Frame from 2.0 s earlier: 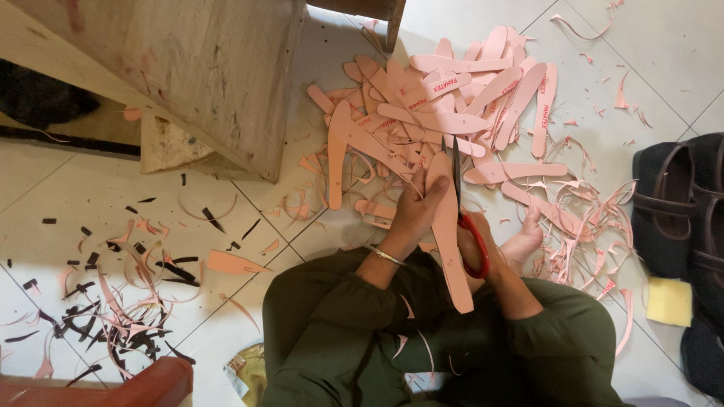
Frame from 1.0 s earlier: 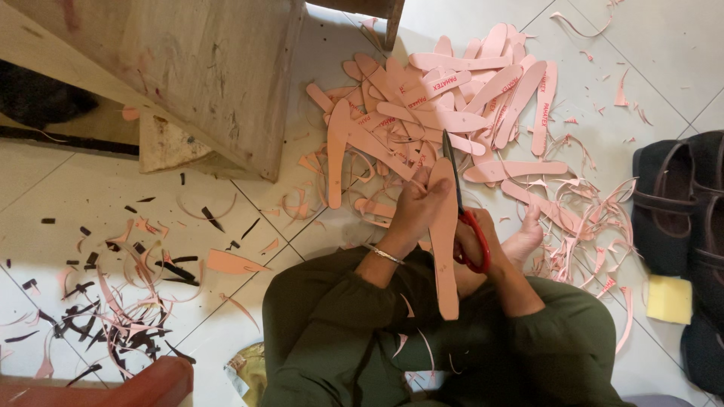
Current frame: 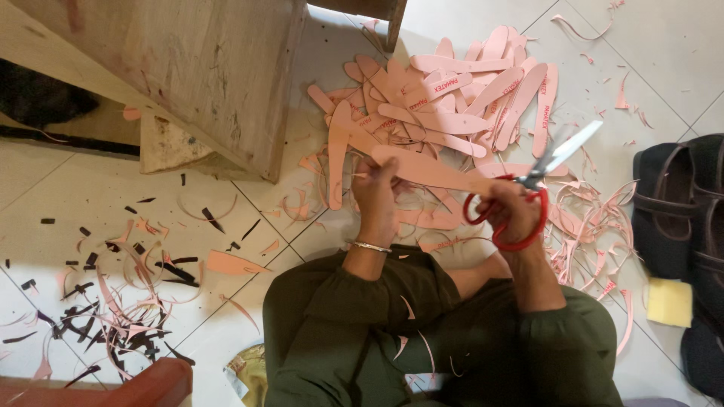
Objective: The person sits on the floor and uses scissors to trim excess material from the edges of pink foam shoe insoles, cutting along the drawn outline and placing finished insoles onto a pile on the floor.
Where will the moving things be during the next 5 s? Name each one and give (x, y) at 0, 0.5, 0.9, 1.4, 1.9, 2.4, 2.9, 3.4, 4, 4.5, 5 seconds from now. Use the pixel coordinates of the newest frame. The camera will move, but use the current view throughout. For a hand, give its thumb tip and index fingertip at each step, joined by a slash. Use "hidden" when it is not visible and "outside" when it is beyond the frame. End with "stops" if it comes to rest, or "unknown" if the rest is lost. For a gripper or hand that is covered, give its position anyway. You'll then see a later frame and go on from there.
red-handled scissors: (529, 183) (537, 177) (468, 201) (460, 209) (452, 211) (452, 210) (455, 211) (459, 213) stops
pink foam insole: (436, 173) (478, 194) (441, 149) (436, 149) (415, 147) (388, 143) (392, 144) (425, 155) (426, 158) (430, 171) (429, 174)
left hand: (394, 160)/(389, 162) (460, 217)/(462, 200) (439, 180)/(437, 166) (439, 179)/(435, 166) (423, 163)/(421, 163) (423, 167)/(407, 154) (426, 169)/(413, 157) (434, 171)/(432, 177) (436, 173)/(437, 172) stops
right hand: (501, 186)/(495, 186) (507, 190)/(501, 186) (459, 227)/(454, 217) (452, 231)/(452, 228) (445, 234)/(439, 227) (445, 234)/(436, 222) (449, 231)/(438, 223) (450, 231)/(450, 231) (447, 225)/(456, 238) (449, 226)/(449, 228) (450, 230)/(450, 238)

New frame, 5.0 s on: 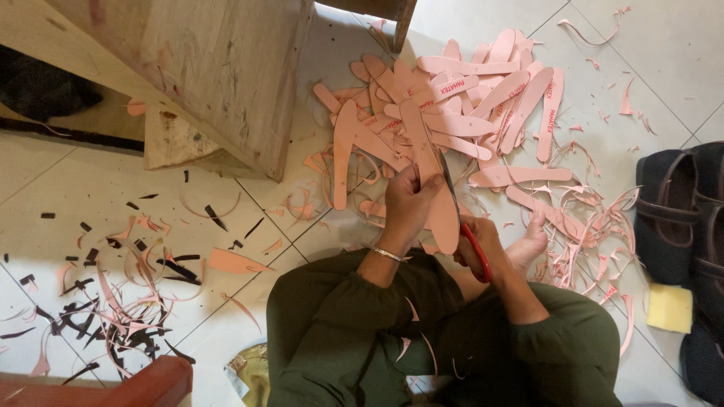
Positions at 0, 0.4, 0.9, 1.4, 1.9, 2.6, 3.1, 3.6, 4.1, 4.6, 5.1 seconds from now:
red-handled scissors: (460, 219) (464, 218) (460, 219) (466, 219) (463, 220) (449, 196) (458, 197) (454, 197) (455, 195) (462, 213) (467, 225)
pink foam insole: (432, 175) (443, 186) (437, 193) (447, 205) (446, 215) (450, 220) (460, 231) (461, 242) (465, 244) (463, 255) (461, 260)
left hand: (439, 177)/(440, 175) (451, 189)/(450, 191) (434, 173)/(425, 183) (444, 181)/(436, 189) (439, 178)/(430, 188) (435, 175)/(431, 183) (448, 185)/(443, 190) (441, 180)/(432, 189) (442, 183)/(441, 188) (447, 188)/(438, 195) (448, 190)/(445, 195)
right hand: (452, 232)/(451, 240) (454, 224)/(452, 225) (449, 233)/(449, 243) (452, 221)/(447, 227) (446, 231)/(438, 230) (447, 229)/(440, 230) (448, 221)/(436, 213) (446, 219)/(429, 213) (444, 227)/(445, 235) (441, 226)/(431, 216) (442, 226)/(442, 231)

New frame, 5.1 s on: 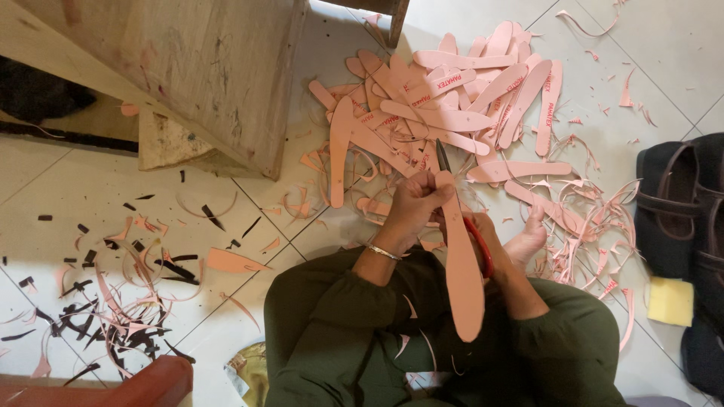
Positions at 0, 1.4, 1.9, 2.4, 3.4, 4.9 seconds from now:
red-handled scissors: (466, 220) (489, 194) (455, 209) (455, 209) (497, 192) (535, 172)
pink foam insole: (460, 256) (408, 149) (380, 132) (393, 124) (416, 151) (465, 188)
left hand: (447, 186)/(444, 191) (451, 182)/(443, 171) (434, 170)/(421, 155) (438, 173)/(427, 159) (449, 179)/(447, 180) (448, 193)/(456, 198)
right hand: (441, 222)/(442, 227) (462, 206)/(458, 216) (448, 228)/(437, 221) (447, 225)/(438, 225) (478, 203)/(471, 209) (514, 176)/(499, 172)

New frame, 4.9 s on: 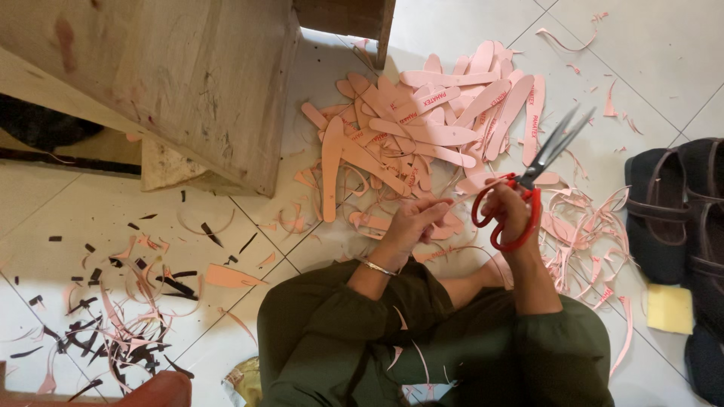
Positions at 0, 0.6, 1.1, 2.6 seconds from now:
red-handled scissors: (525, 182) (475, 198) (494, 194) (511, 198)
pink foam insole: (458, 200) (432, 188) (461, 194) (423, 191)
left hand: (441, 205)/(450, 210) (436, 200)/(433, 185) (447, 210)/(445, 187) (457, 215)/(440, 219)
right hand: (505, 187)/(491, 183) (454, 206)/(448, 207) (471, 201)/(464, 204) (488, 191)/(482, 196)

